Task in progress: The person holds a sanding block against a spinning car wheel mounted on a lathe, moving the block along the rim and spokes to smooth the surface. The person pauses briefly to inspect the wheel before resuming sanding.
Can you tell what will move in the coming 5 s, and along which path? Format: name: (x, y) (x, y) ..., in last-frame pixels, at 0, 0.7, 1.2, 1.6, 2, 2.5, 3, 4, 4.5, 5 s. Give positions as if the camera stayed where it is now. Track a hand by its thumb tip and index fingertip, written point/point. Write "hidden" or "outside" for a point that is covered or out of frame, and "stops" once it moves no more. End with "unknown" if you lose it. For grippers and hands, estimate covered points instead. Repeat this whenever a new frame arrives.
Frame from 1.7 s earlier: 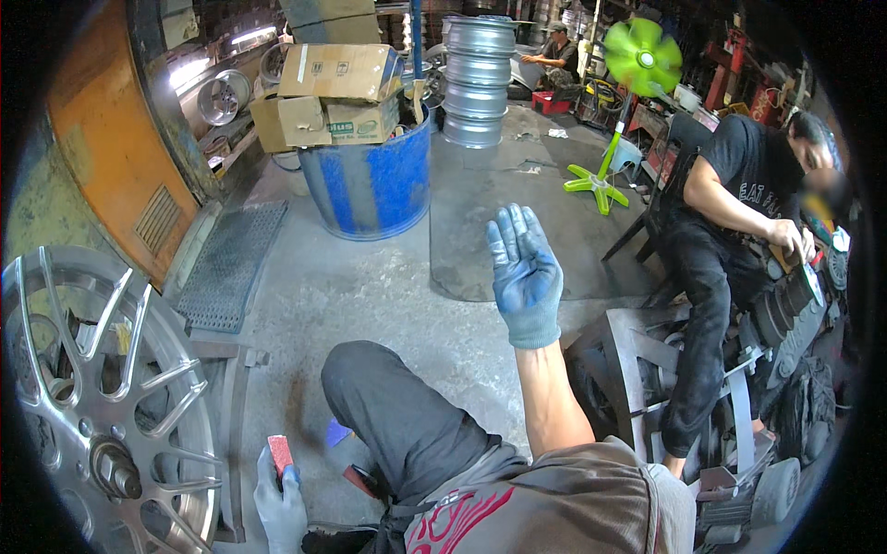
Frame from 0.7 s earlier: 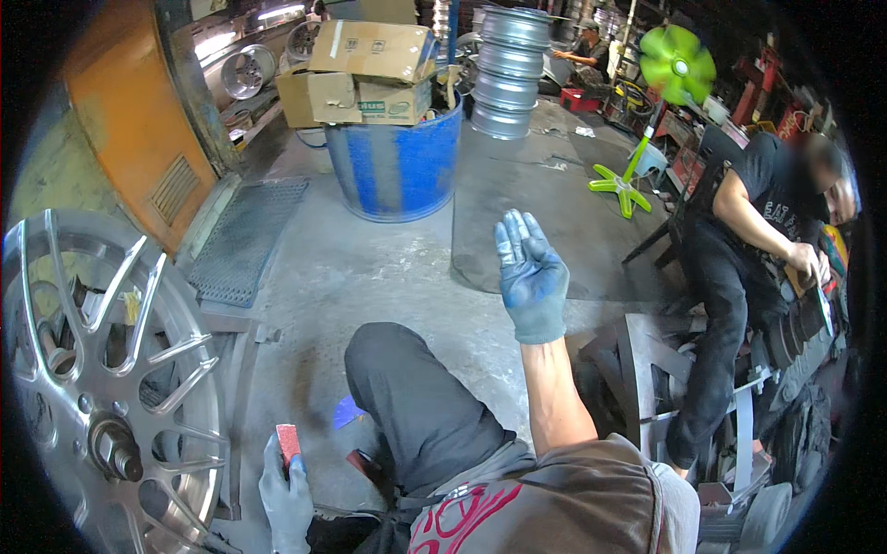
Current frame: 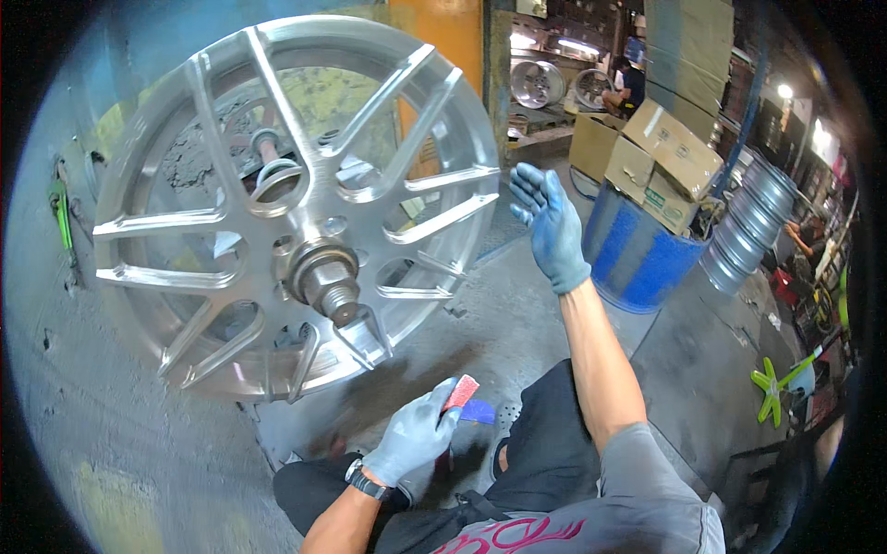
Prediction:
silver alloy car wheel: (308, 244) (330, 247) (331, 250) (328, 245) (336, 243) (345, 244) (329, 246) stops
right hand: (555, 174)/(520, 170) (531, 197)/(502, 195) (510, 236)/(487, 242) (538, 145)/(505, 146) (535, 166)/(508, 163) (507, 244)/(487, 252) (542, 138)/(507, 139) (508, 245)/(484, 251) (539, 162)/(504, 160) (531, 198)/(502, 194)

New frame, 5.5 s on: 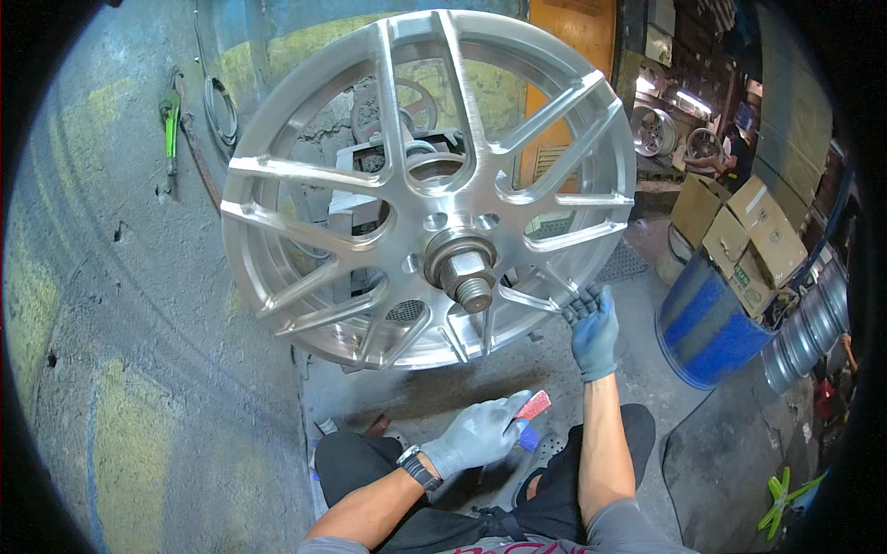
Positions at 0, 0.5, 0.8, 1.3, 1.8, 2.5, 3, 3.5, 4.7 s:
silver alloy car wheel: (455, 241) (453, 239) (454, 237) (449, 239) (439, 245) (435, 246) (433, 244) (432, 245) (439, 243)
right hand: (608, 288)/(585, 281) (630, 266)/(601, 264) (652, 226)/(623, 217) (651, 220)/(622, 211) (647, 212)/(623, 197) (619, 260)/(601, 256) (628, 251)/(597, 251) (615, 267)/(594, 265) (625, 258)/(601, 254)

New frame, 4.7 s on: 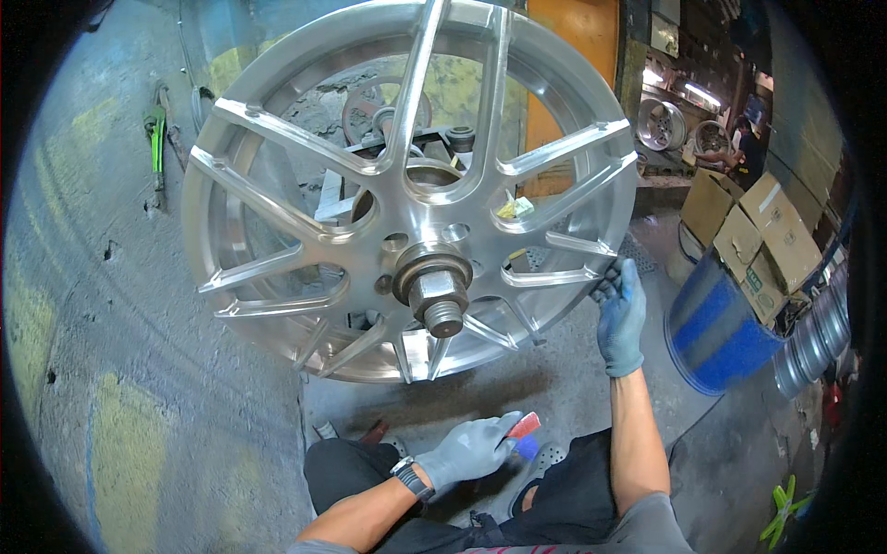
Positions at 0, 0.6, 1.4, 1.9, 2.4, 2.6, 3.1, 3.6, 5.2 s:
red sandpaper block: (523, 427) (522, 427) (521, 426) (520, 425) (516, 428) (513, 428) (520, 411) (521, 406) (528, 351)
left hand: (512, 443)/(519, 415) (512, 442)/(516, 415) (511, 441)/(515, 413) (508, 443)/(515, 414) (503, 444)/(511, 415) (504, 443)/(510, 414) (514, 427)/(515, 395) (513, 422)/(515, 394) (517, 367)/(514, 353)
right hand: (627, 265)/(601, 261) (616, 278)/(593, 276) (620, 275)/(601, 273) (624, 266)/(606, 266) (620, 271)/(599, 267) (619, 270)/(596, 264) (619, 277)/(594, 264) (618, 278)/(596, 264) (541, 347)/(523, 330)

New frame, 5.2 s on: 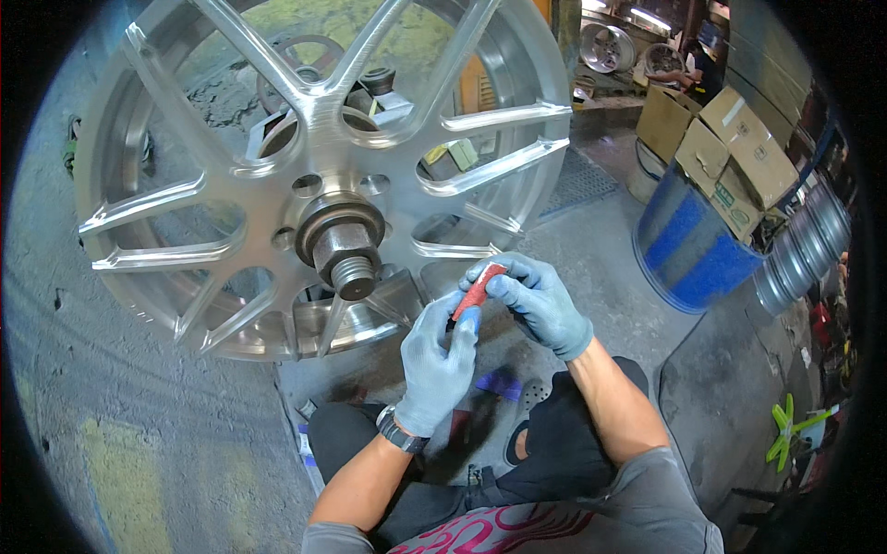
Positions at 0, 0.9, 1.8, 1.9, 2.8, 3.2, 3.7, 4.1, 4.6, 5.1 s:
red sandpaper block: (477, 292) (455, 335) (432, 357) (431, 355) (489, 298) (529, 290) (535, 285) (554, 292) (543, 284) (582, 282)
left hand: (468, 312)/(464, 297) (447, 349)/(441, 356) (439, 369)/(435, 361) (438, 367)/(435, 361) (491, 320)/(493, 317) (511, 324)/(520, 313) (514, 295)/(514, 285) (531, 300)/(532, 290) (517, 318)/(526, 291) (557, 334)/(559, 289)
right hand: (490, 286)/(469, 269) (511, 176)/(506, 168) (492, 168)/(488, 165) (497, 166)/(493, 163) (503, 302)/(483, 285) (557, 288)/(525, 266) (554, 279)/(536, 266) (578, 284)/(553, 268) (548, 287)/(537, 273) (598, 283)/(581, 261)

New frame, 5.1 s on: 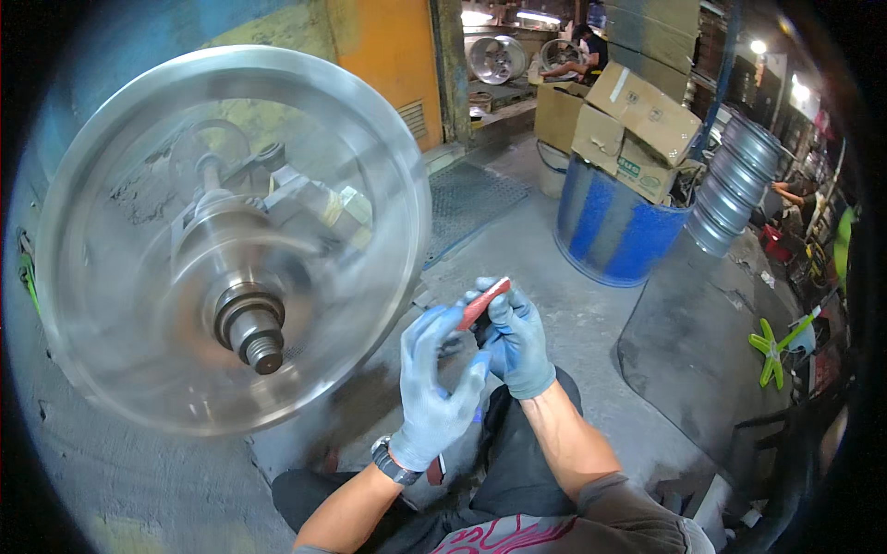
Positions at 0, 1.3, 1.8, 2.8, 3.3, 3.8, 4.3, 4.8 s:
red sandpaper block: (484, 303) (440, 409) (450, 395) (477, 321) (455, 197) (477, 224) (459, 219) (448, 207)
left hand: (472, 357)/(460, 317) (451, 423)/(456, 404) (456, 420)/(455, 399) (441, 411)/(439, 388) (445, 419)/(448, 400) stops
right hand: (501, 300)/(481, 284) (452, 409)/(447, 396) (456, 405)/(449, 395) (474, 324)/(471, 312) (456, 188)/(462, 173) (494, 215)/(477, 196) (454, 217)/(467, 200) (442, 210)/(454, 193)

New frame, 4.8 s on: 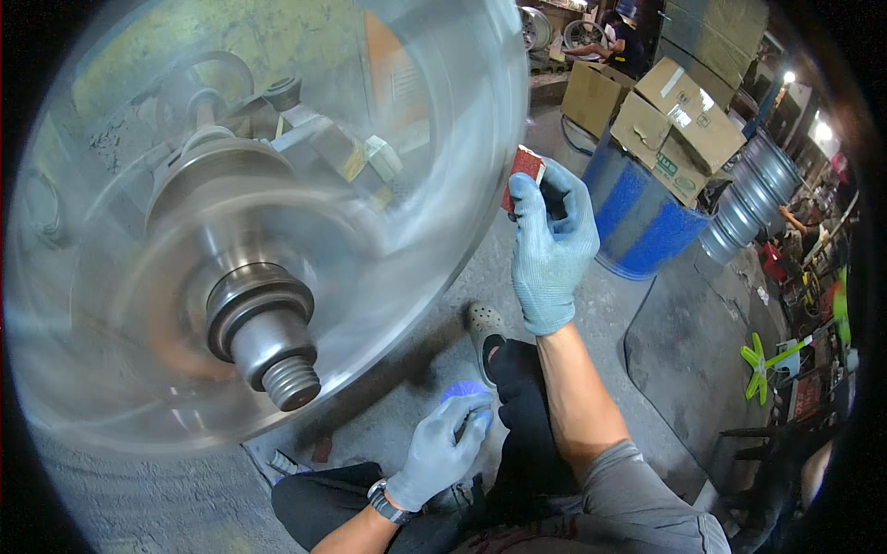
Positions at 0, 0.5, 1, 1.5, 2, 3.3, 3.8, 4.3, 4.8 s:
red sandpaper block: (523, 179) (518, 178) (514, 178) (515, 178) (515, 179) (510, 184) stops

